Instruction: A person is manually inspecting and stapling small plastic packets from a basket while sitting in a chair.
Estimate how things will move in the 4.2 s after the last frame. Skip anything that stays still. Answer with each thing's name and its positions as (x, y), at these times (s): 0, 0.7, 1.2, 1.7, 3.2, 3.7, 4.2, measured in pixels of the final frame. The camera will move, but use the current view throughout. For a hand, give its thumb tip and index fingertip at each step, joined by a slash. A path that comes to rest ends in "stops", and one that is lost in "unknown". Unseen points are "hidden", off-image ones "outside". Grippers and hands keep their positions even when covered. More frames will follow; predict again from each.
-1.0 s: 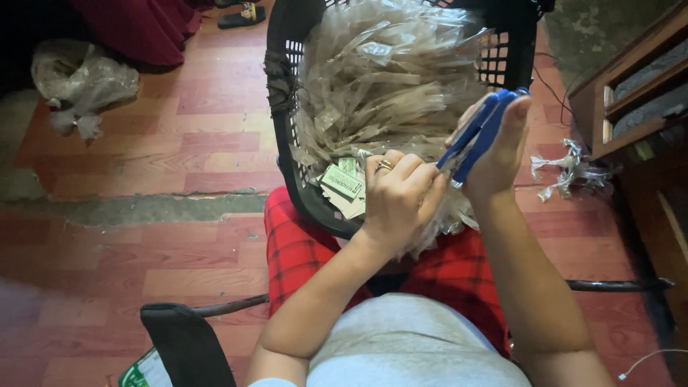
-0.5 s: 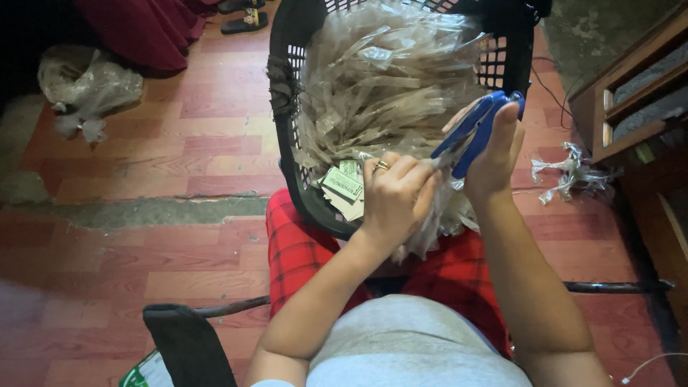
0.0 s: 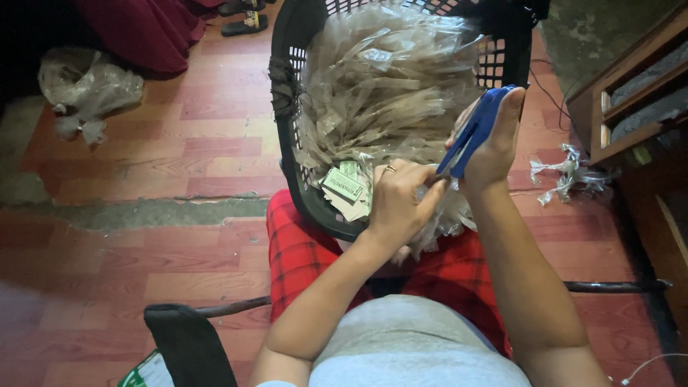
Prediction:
blue stapler: (475, 131) (498, 248) (497, 255) stops
bunch of clear plastic packets with header: (436, 213) (413, 175) (408, 180) (403, 181) (408, 184) (538, 141) (646, 105)
left hand: (446, 183)/(438, 180) (402, 146)/(403, 152) (401, 148)/(400, 159) (394, 145)/(394, 152) (395, 142)/(395, 150) (430, 131)/(427, 108) (456, 151)/(466, 132)
right hand: (526, 92)/(465, 130) (501, 215)/(514, 207) (502, 48)/(569, 1) (497, 25)/outside unknown

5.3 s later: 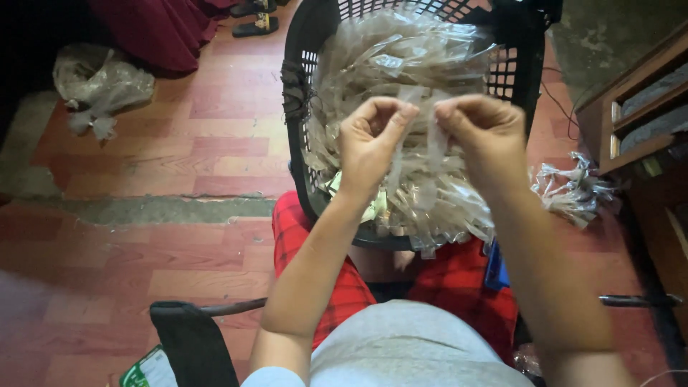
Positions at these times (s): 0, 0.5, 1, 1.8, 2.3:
small bunch of clear plastic packets: (419, 145) (427, 173) (430, 176) (461, 197) (418, 193)
left hand: (418, 104)/(413, 104) (429, 130)/(430, 124) (432, 139)/(432, 137) (458, 189)/(460, 187) (412, 153)/(415, 148)
right hand: (434, 109)/(437, 106) (431, 114)/(436, 111) (438, 139)/(452, 122) (457, 155)/(470, 152) (420, 154)/(434, 138)

